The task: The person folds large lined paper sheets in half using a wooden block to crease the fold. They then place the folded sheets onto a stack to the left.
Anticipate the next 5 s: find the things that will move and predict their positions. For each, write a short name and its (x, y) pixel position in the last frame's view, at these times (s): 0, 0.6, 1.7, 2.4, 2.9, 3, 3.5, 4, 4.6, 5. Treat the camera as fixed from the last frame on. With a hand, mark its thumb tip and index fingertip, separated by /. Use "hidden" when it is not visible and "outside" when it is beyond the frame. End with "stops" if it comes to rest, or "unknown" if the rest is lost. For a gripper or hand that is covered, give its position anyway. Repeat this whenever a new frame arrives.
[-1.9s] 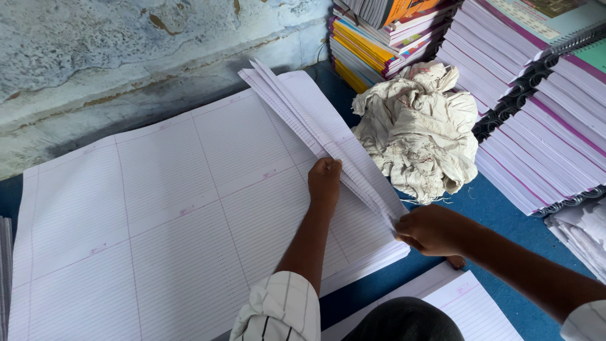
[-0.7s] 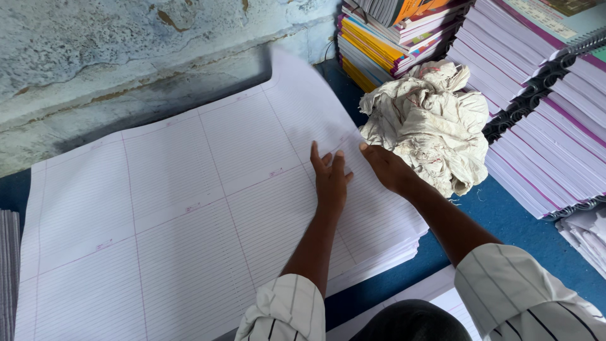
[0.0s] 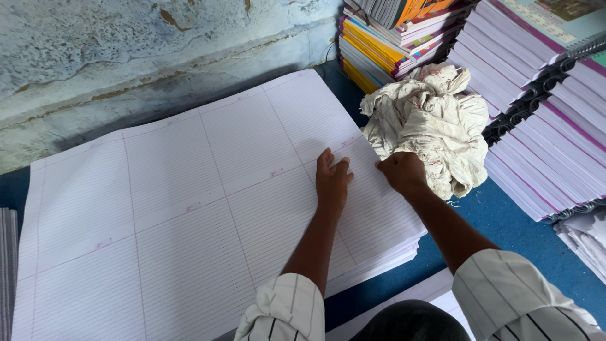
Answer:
bunch of large lined paper sheets: (227, 196) (225, 200) (211, 214) (195, 217) (174, 227) (172, 227) (159, 233) (141, 239) (130, 245) (129, 245)
left hand: (346, 157)/(328, 150) (339, 144)/(342, 153) (244, 185)/(243, 196) (184, 221)/(180, 226) (143, 239)/(140, 247) (137, 243)/(134, 250) (102, 259)/(97, 267) (70, 275)/(65, 286) (50, 282)/(44, 288) (45, 282)/(39, 289)
right hand: (377, 164)/(384, 171) (354, 165)/(362, 168) (286, 181)/(294, 173) (265, 197)/(279, 167) (238, 216)/(251, 182) (233, 219)/(245, 183) (211, 226)/(223, 189) (199, 230)/(211, 193) (186, 230)/(200, 191) (183, 229)/(198, 192)

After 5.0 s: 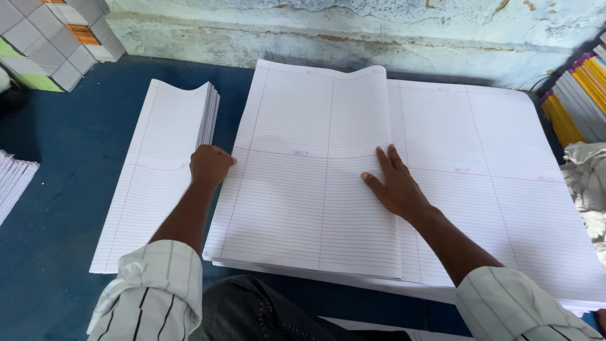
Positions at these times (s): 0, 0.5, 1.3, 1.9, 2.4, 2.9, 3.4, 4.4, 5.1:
flat brown wooden block: (602, 317) (602, 317) (602, 317) (602, 317) (602, 317) (602, 317) (602, 317) (602, 317) (605, 334)
left hand: (236, 160)/(230, 163) (234, 162)/(227, 163) (231, 160)/(229, 162) (269, 153)/(270, 138) (350, 168)/(357, 150) (355, 183)/(355, 157) (348, 182)/(362, 152) (344, 181)/(359, 152) (342, 180)/(358, 150)
right hand: (364, 175)/(382, 150) (372, 165)/(385, 147) (363, 178)/(382, 149) (364, 178)/(363, 159) (365, 179)/(361, 162) (384, 174)/(388, 156) (481, 198)/(483, 193) (600, 301)/(600, 300) (585, 320)/(596, 319)

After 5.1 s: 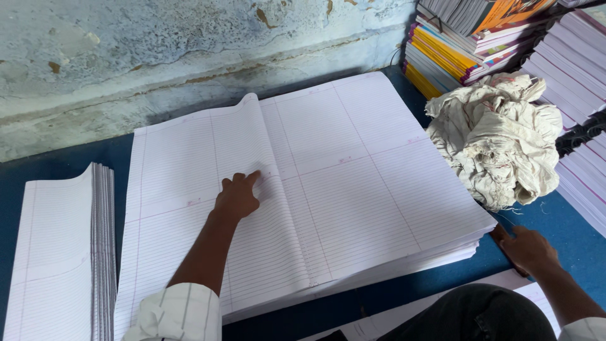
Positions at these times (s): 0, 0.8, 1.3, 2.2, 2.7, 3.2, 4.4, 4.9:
flat brown wooden block: (508, 247) (437, 170) (296, 172) (278, 182) (273, 167) (268, 152) (263, 118) (261, 107)
left hand: (249, 205)/(256, 172) (258, 207)/(252, 174) (263, 211)/(249, 174) (262, 216)/(243, 160) stops
right hand: (502, 240)/(511, 234) (444, 170)/(430, 149) (316, 171)/(294, 161) (292, 189)/(283, 178) (288, 172)/(282, 161) (285, 159)/(279, 146) (276, 125)/(275, 112) (271, 115)/(273, 102)

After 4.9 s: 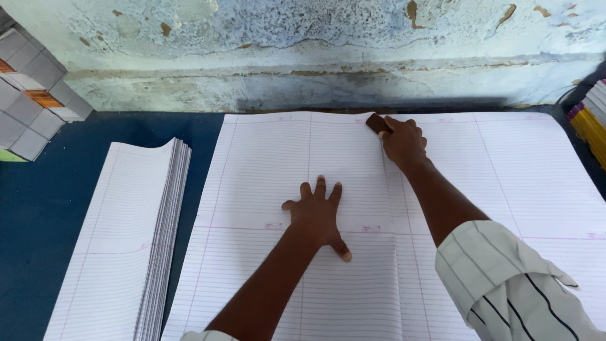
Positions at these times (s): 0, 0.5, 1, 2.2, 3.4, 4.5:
flat brown wooden block: (387, 132) (388, 123) (387, 137) (392, 195) (401, 248) (407, 293)
left hand: (345, 263)/(336, 185) (343, 267)/(334, 186) (343, 267)/(334, 187) (346, 261)/(338, 200) (343, 262)/(352, 229) (347, 283)/(347, 230)
right hand: (381, 133)/(386, 117) (381, 126)/(390, 111) (380, 138)/(385, 122) (385, 196)/(382, 176) (388, 246)/(383, 222) (399, 289)/(388, 261)

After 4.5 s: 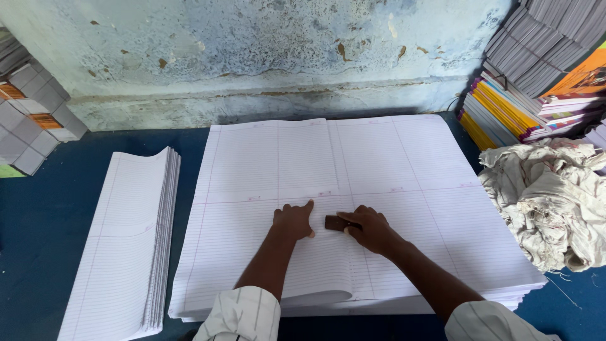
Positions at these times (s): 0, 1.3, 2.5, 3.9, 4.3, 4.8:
flat brown wooden block: (350, 226) (357, 265) (369, 250) (420, 218) stops
left hand: (312, 238)/(310, 202) (311, 231)/(305, 214) (310, 231)/(304, 213) (281, 231)/(283, 219) (207, 232)/(203, 220) (199, 227)/(186, 218)
right hand: (347, 230)/(339, 214) (353, 266)/(339, 251) (360, 249)/(352, 236) (337, 210)/(347, 200) (333, 206)/(345, 205) (333, 196)/(334, 199)

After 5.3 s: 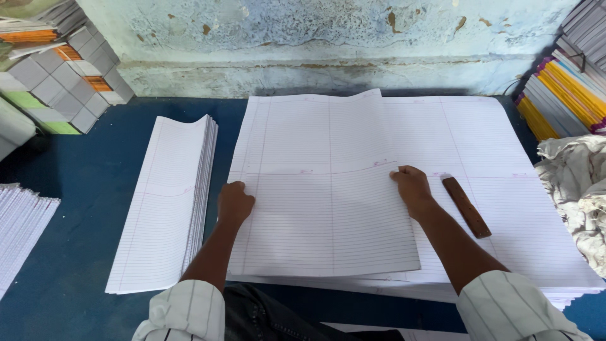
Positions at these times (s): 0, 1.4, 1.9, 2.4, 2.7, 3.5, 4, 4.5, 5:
bunch of large lined paper sheets: (325, 178) (353, 179) (344, 178) (339, 179) (337, 179) (332, 178) stops
left hand: (247, 200)/(243, 200) (296, 192)/(292, 193) (293, 192)/(290, 184) (294, 189)/(293, 183) (301, 191)/(291, 184) (312, 198)/(289, 183) (310, 198)/(289, 183) (302, 197)/(291, 185) (301, 195)/(292, 185)
right hand: (391, 173)/(391, 173) (381, 165)/(394, 163) (375, 182)/(374, 161) (362, 190)/(377, 166) (349, 193)/(365, 166) (350, 183)/(353, 170) (355, 180)/(362, 160) (347, 181)/(354, 161) (344, 183)/(354, 162)

